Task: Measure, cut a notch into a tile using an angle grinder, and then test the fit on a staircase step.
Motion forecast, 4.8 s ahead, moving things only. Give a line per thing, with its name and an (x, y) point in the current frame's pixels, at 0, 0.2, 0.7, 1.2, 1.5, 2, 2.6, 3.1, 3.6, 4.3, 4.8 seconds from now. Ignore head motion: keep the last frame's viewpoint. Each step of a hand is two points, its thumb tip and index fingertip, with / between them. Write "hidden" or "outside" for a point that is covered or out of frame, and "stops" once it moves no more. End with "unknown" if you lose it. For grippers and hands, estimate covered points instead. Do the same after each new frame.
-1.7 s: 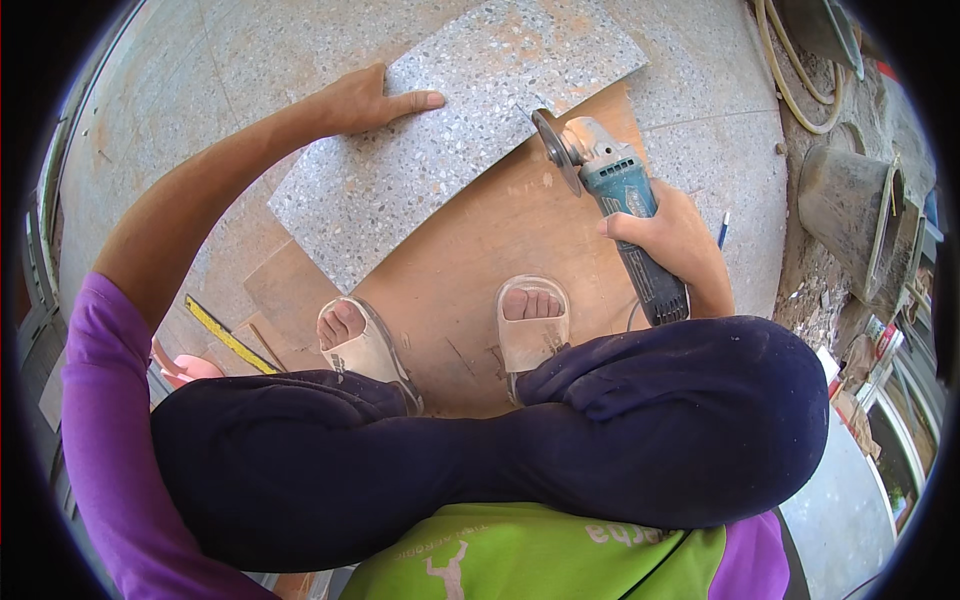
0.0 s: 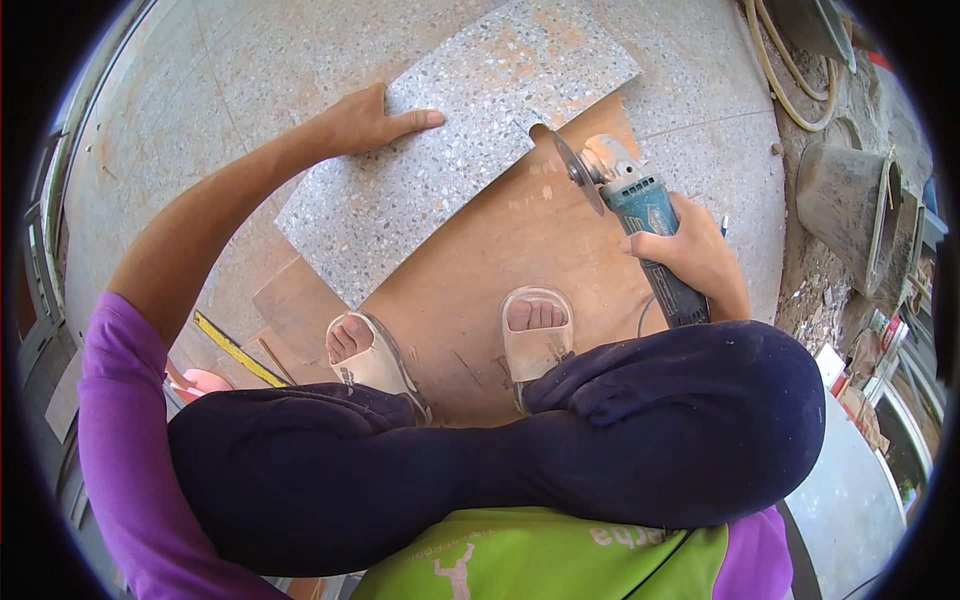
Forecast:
teal angle grinder: (645, 216) (660, 225) (657, 228) (628, 212) (634, 214) (626, 210) stops
left hand: (443, 125)/(397, 101) (436, 126)/(376, 108) (428, 105)/(373, 106) (428, 99)/(390, 69) (438, 99)/(400, 78) (435, 101)/(394, 83) stops
right hand: (632, 243)/(653, 224) (649, 251)/(666, 233) (647, 250)/(659, 234) (616, 241)/(637, 225) (621, 243)/(647, 222) (614, 238)/(636, 218) (613, 237)/(631, 221) (610, 238)/(627, 221) (610, 238)/(627, 223) (608, 237)/(625, 222) (608, 239)/(629, 230)

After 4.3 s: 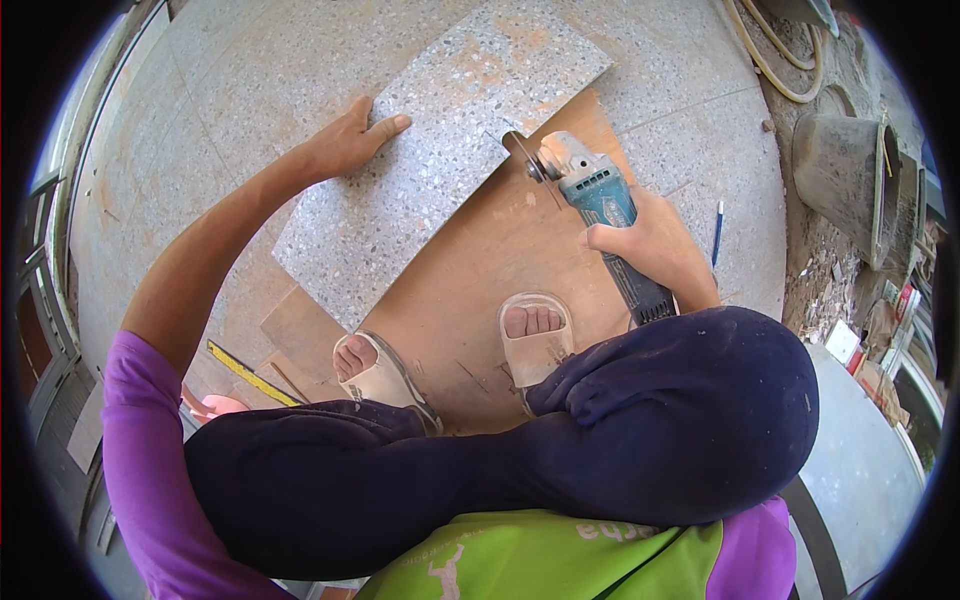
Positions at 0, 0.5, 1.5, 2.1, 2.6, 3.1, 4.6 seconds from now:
teal angle grinder: (605, 207) (608, 210) (606, 210) (607, 210) (609, 211) (615, 222) (643, 228)
left hand: (408, 121)/(370, 101) (409, 121)/(370, 104) (410, 122)/(370, 106) (411, 122)/(373, 105) (411, 122)/(371, 104) (414, 121)/(375, 104) (417, 83)/(382, 93)
right hand: (594, 239)/(613, 221) (595, 241)/(618, 228) (594, 238)/(615, 229) (596, 238)/(616, 232) (597, 238)/(618, 232) (602, 253)/(621, 235) (636, 252)/(642, 235)

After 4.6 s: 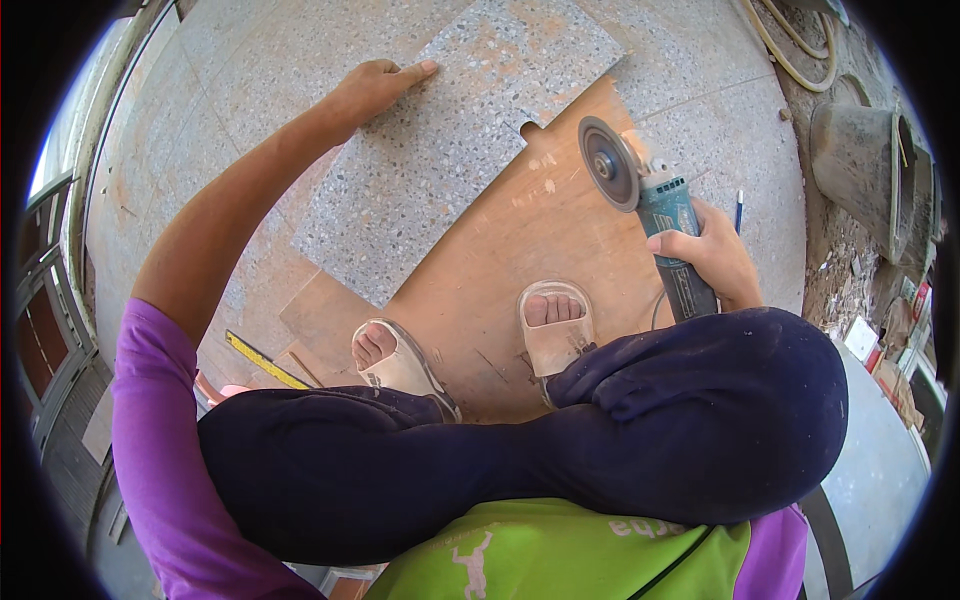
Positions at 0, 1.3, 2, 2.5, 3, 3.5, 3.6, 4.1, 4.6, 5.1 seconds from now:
teal angle grinder: (666, 216) (629, 196) (629, 201) (628, 199) stops
left hand: (436, 72)/(401, 82) (446, 65)/(420, 78) stops
right hand: (659, 240)/(665, 223) (616, 222)/(637, 208) stops

